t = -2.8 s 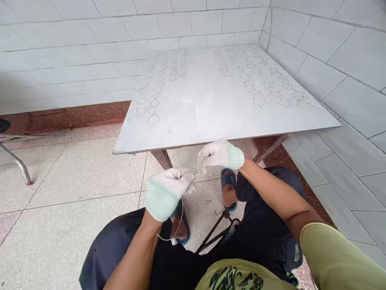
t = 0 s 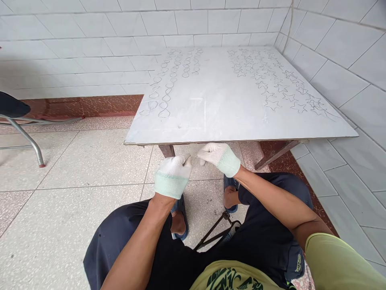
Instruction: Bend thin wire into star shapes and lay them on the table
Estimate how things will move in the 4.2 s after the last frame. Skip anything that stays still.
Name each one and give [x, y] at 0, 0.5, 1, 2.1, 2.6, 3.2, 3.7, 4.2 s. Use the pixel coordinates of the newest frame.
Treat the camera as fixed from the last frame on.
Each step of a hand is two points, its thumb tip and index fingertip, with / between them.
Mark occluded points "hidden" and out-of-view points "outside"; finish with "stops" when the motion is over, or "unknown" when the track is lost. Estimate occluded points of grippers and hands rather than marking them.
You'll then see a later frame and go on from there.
thin metal wire: [190, 157] [189, 152] [187, 153] [193, 156] [197, 158] [200, 160] stops
left hand: [187, 158]/[189, 170] [190, 154]/[192, 165] [189, 154]/[191, 161] [191, 159]/[193, 166] [196, 160]/[196, 167] [199, 165]/[201, 168] stops
right hand: [197, 154]/[201, 161] [196, 152]/[198, 160] [197, 150]/[196, 157] [198, 157]/[203, 165] [201, 156]/[203, 163] [204, 158]/[207, 164] [199, 159]/[207, 160] [200, 159]/[207, 161]

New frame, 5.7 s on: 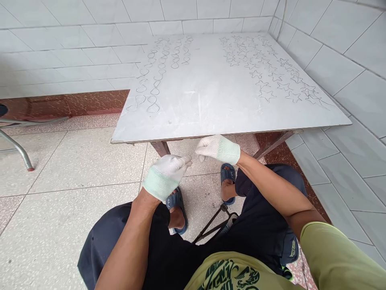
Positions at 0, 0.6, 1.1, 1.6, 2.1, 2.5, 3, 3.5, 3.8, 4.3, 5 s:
thin metal wire: [192, 157] [193, 158] [196, 164] [191, 157] [191, 156] [191, 155] [188, 154] stops
left hand: [188, 162]/[187, 166] [186, 163]/[188, 165] [188, 166]/[192, 171] [183, 159]/[185, 166] [184, 158]/[185, 163] [184, 157]/[186, 164] [185, 158]/[189, 164] [185, 156]/[190, 161] [186, 158]/[190, 161] [187, 157]/[192, 161] [186, 157]/[190, 159]
right hand: [195, 152]/[200, 158] [196, 156]/[199, 161] [199, 163]/[202, 169] [196, 156]/[200, 160] [197, 157]/[199, 161] [197, 156]/[198, 161] [194, 155]/[196, 160] [195, 150]/[195, 157] [193, 152]/[193, 159] [193, 152]/[190, 159] [190, 153]/[185, 159]

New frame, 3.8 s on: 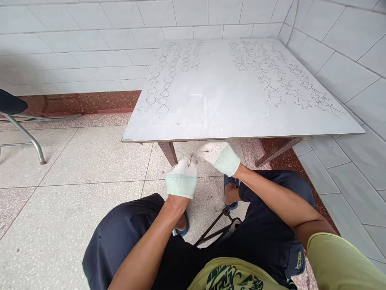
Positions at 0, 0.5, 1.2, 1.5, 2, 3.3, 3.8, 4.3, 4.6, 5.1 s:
right hand: [200, 153]/[199, 161] [200, 153]/[196, 160] [196, 155]/[191, 160] [195, 155]/[191, 162] [196, 156]/[190, 162] [199, 159]/[198, 164] [197, 156]/[201, 161] [198, 158]/[201, 164] [196, 158]/[202, 166] [192, 157]/[198, 162]

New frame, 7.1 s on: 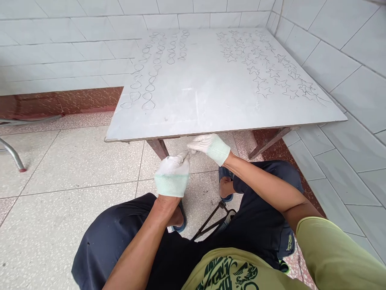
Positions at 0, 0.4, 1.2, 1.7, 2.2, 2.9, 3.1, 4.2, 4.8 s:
left hand: [187, 156]/[193, 156] [188, 157]/[191, 162] [184, 162]/[188, 166] [183, 160]/[187, 163] [186, 159]/[188, 157] [179, 160]/[182, 161] [178, 163]/[185, 162] [181, 158]/[181, 163] [176, 157]/[180, 166]
right hand: [186, 145]/[190, 151] [188, 149]/[194, 153] [191, 157]/[195, 161] [190, 154]/[195, 158] [188, 153]/[194, 154] [190, 153]/[197, 157] [191, 154]/[197, 158] [189, 158]/[196, 159] [188, 153]/[195, 159]

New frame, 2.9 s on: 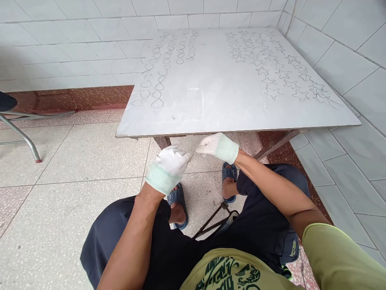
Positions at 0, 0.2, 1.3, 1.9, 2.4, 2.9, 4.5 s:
thin metal wire: [194, 153] [194, 154] [193, 154] [191, 151] [191, 149] [190, 157] [185, 153]
left hand: [184, 158]/[188, 159] [183, 161]/[190, 160] [186, 156]/[186, 161] [182, 155]/[185, 163] [189, 149]/[193, 155] [187, 155]/[187, 156] unknown
right hand: [196, 151]/[202, 156] [196, 152]/[202, 157] [194, 156]/[202, 157] [194, 151]/[200, 157] [191, 147]/[196, 154] [194, 153]/[201, 160] [189, 156]/[192, 157]

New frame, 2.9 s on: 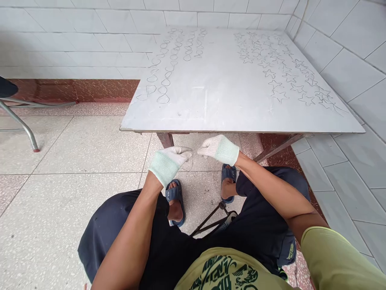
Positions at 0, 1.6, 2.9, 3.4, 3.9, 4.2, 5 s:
thin metal wire: [193, 155] [189, 150] [192, 155] [192, 150] [194, 148] [194, 147] [193, 143]
right hand: [198, 151]/[204, 158] [193, 154]/[195, 154] [193, 153]/[203, 154] [195, 149]/[202, 152] [196, 148]/[193, 152] [196, 146]/[194, 152] [198, 146]/[198, 146]

